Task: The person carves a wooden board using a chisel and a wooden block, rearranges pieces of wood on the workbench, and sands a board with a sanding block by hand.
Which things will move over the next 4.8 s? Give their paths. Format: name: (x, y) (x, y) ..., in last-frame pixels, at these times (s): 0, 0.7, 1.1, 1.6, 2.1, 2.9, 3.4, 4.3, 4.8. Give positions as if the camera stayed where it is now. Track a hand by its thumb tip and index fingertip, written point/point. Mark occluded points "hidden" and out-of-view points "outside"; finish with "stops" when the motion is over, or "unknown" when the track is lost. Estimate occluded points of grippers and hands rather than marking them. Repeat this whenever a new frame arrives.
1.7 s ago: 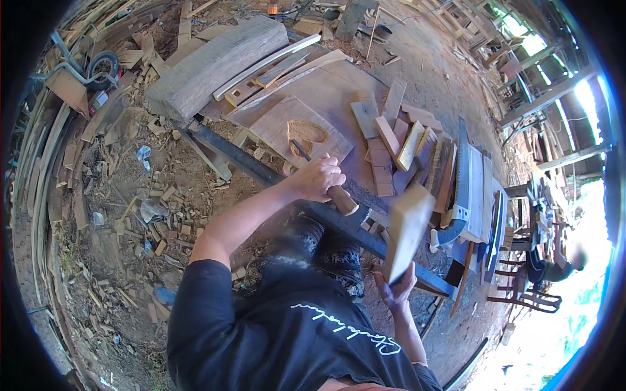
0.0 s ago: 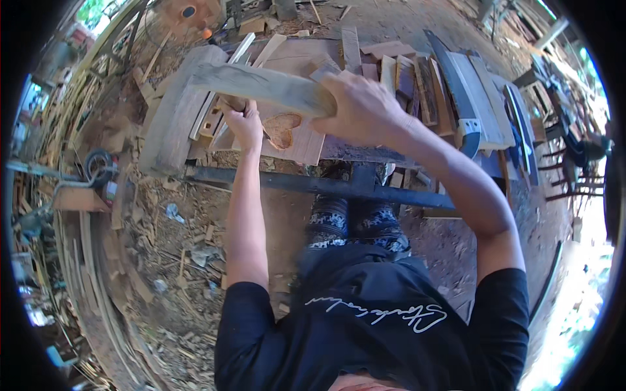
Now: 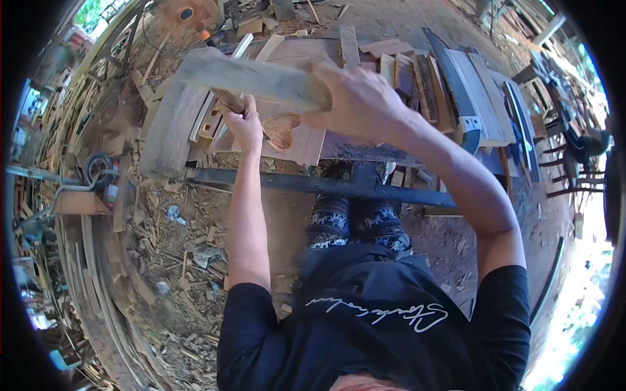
wooden-handled chisel: (239, 108) (228, 116) (241, 111) (239, 102) (231, 115) (234, 113) (230, 124) (237, 110) (214, 149)
long pale wooden striking block: (284, 88) (276, 84) (282, 82) (273, 55) (255, 63) (246, 64) (240, 68) (288, 87) (300, 105)
left hand: (250, 94)/(237, 94) (238, 100)/(238, 113) (250, 98)/(241, 98) (251, 89)/(239, 92) (241, 100)/(239, 106) (244, 97)/(230, 102) (239, 108)/(226, 109) (248, 94)/(223, 92) (214, 126)/(202, 135)
right hand: (304, 110)/(317, 73) (290, 115)/(300, 76) (299, 117)/(308, 67) (292, 95)/(301, 46) (285, 107)/(296, 76) (269, 102)/(286, 61) (276, 114)/(290, 78) (295, 110)/(302, 77) (308, 128)/(315, 97)

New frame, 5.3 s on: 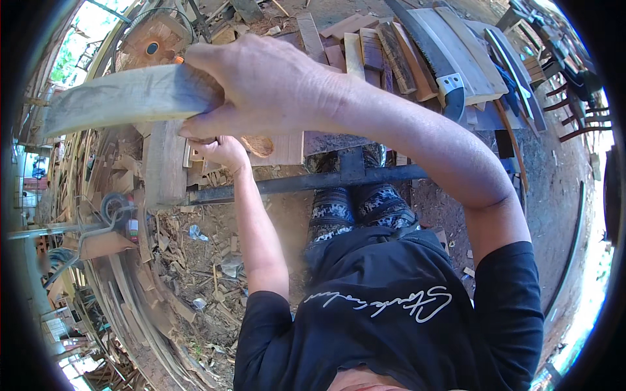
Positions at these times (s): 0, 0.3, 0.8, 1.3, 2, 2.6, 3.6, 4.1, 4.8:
wooden-handled chisel: (208, 141) (203, 149) (204, 152) (218, 129) (215, 123) (226, 117) (208, 125) (221, 113) (223, 123)
long pale wooden striking block: (181, 92) (198, 95) (229, 102) (230, 100) (275, 97) (223, 85) (215, 89) (219, 88) (235, 110)
left hand: (214, 121)/(185, 128) (205, 130)/(184, 141) (204, 131)/(199, 137) (229, 113)/(205, 113) (220, 104)/(221, 119) (243, 106)/(238, 112) (213, 104)/(213, 115) (220, 93)/(220, 108) (227, 104)/(226, 105)
right hand: (204, 130)/(223, 83) (216, 125)/(231, 83) (258, 129)/(253, 85) (242, 123)/(249, 84) (306, 139)/(314, 100) (256, 116)/(253, 70) (240, 122)/(240, 72) (240, 114)/(242, 70) (257, 133)/(262, 94)

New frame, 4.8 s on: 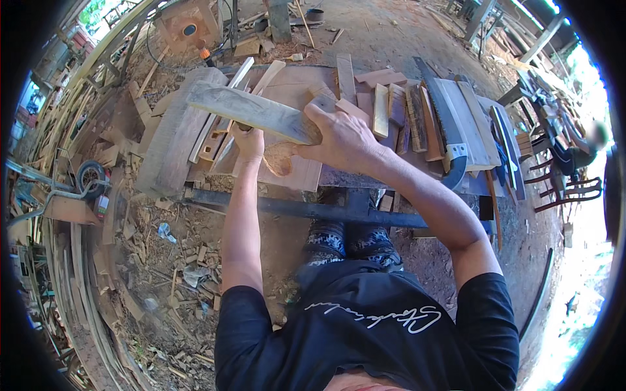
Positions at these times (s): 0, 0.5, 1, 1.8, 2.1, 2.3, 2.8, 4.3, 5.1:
wooden-handled chisel: (246, 130) (300, 164) (323, 196) (292, 179) (291, 188) (289, 193) (284, 193) (284, 184) (276, 186)
long pale wooden striking block: (284, 121) (351, 167) (351, 162) (357, 170) (352, 183) (347, 190) (337, 188) (346, 185) (337, 189)
left hand: (256, 113)/(255, 114) (307, 150)/(298, 158) (321, 204)/(317, 194) (290, 188)/(288, 165) (290, 198)/(292, 171) (284, 204)/(290, 177) (288, 202)/(283, 184) (285, 195)/(283, 182) (278, 198)/(276, 183)
right hand: (298, 150)/(312, 116) (357, 198)/(373, 183) (357, 194)/(373, 177) (364, 203)/(381, 189) (362, 216)/(379, 203) (359, 221)/(376, 209) (353, 223)/(365, 208) (357, 220)/(373, 207) (351, 222)/(365, 210)

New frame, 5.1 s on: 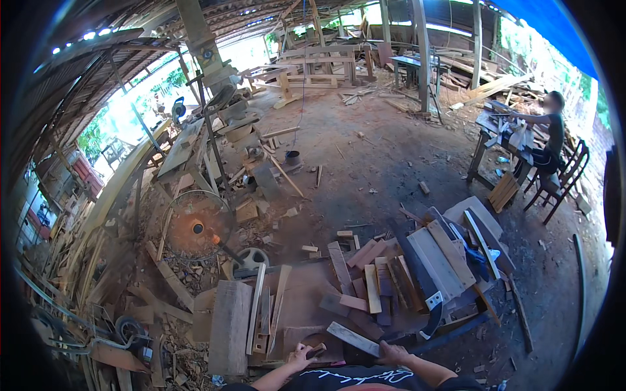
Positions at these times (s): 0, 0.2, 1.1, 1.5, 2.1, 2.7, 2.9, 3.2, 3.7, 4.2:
wooden-handled chisel: (313, 352) (311, 353) (312, 350) (311, 349) (313, 353) (313, 353) (313, 353) (313, 353) (324, 348) (329, 344)
long pale wooden striking block: (358, 342) (358, 341) (369, 320) (383, 311) (446, 277) (471, 250) (471, 252) (471, 260) stops
left hand: (317, 360)/(312, 349) (315, 360)/(310, 350) (316, 359)/(311, 348) (315, 358)/(309, 348) (318, 361)/(311, 354) (319, 363)/(308, 354) (319, 364)/(307, 354) (321, 364)/(306, 354) (334, 359)/(320, 349) (337, 352)/(325, 345)
right hand: (374, 362)/(383, 349) (376, 361)/(384, 349) (383, 343)/(391, 327) (396, 335)/(403, 320) (444, 303)/(456, 296) (470, 266)/(479, 257) (469, 269)/(476, 261) (467, 275)/(468, 270) (400, 355)/(395, 352) (374, 362)/(368, 361)

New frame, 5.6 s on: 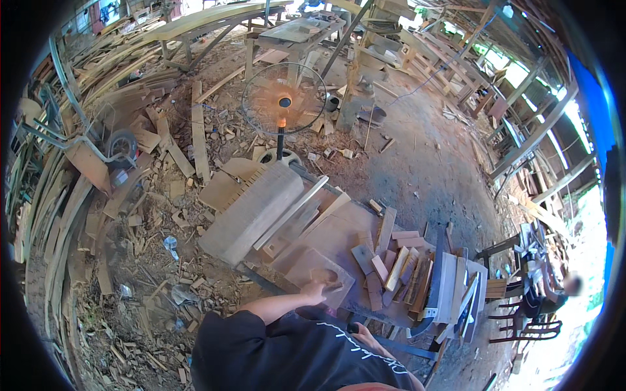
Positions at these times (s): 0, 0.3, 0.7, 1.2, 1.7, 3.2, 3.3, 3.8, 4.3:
wooden-handled chisel: (329, 288) (329, 289) (329, 288) (328, 289) (328, 288) (325, 290) (325, 290) (328, 293) (339, 298)
left hand: (328, 300)/(324, 288) (325, 301)/(322, 288) (324, 298)/(322, 288) (324, 301)/(321, 287) (324, 299)/(322, 288) (322, 300)/(319, 285) (321, 300)/(319, 285) (327, 301)/(326, 288) (342, 312)/(353, 308)
right hand: (347, 335)/(346, 328) (341, 338)/(340, 329) (345, 342)/(352, 335) (348, 343)/(353, 342) (355, 347)/(354, 342) (356, 339)/(354, 339) (355, 338)/(353, 338) (357, 326)/(356, 328) (344, 319)/(353, 313)

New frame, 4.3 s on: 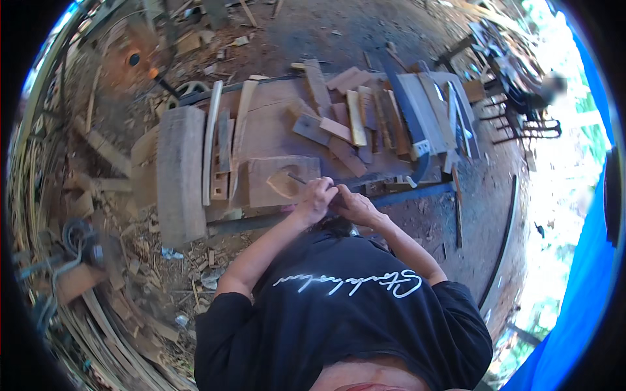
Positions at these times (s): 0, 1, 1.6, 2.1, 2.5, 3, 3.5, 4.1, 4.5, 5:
wooden-handled chisel: (315, 189) hidden hidden hidden hidden hidden hidden hidden (375, 188) (375, 188)
notched wooden strip: (337, 146) (337, 146) (337, 146) (337, 146) (337, 146) (330, 137) (305, 145) (279, 163) (287, 159) (279, 160)
small gray wooden slab: (311, 129) (311, 129) (311, 129) (311, 129) (311, 129) (310, 118) (303, 118) stops
left hand: (329, 201)/(335, 190) (284, 213)/(276, 186) (292, 209)/(281, 187) (295, 211)/(282, 186) (329, 177)/(314, 175) (337, 160)/(319, 159) (305, 172)/(285, 170) (273, 192)/(256, 191) (283, 200)/(254, 191) (264, 205)/(245, 187)
right hand: (335, 207)/(339, 194) (448, 136)/(453, 130) (451, 138)/(454, 135) (449, 134)/(453, 131) (448, 136)/(453, 134) (447, 138)/(453, 133) (447, 138)/(452, 134) (446, 137)/(452, 132) (449, 135)/(454, 129) (444, 129)/(447, 121)

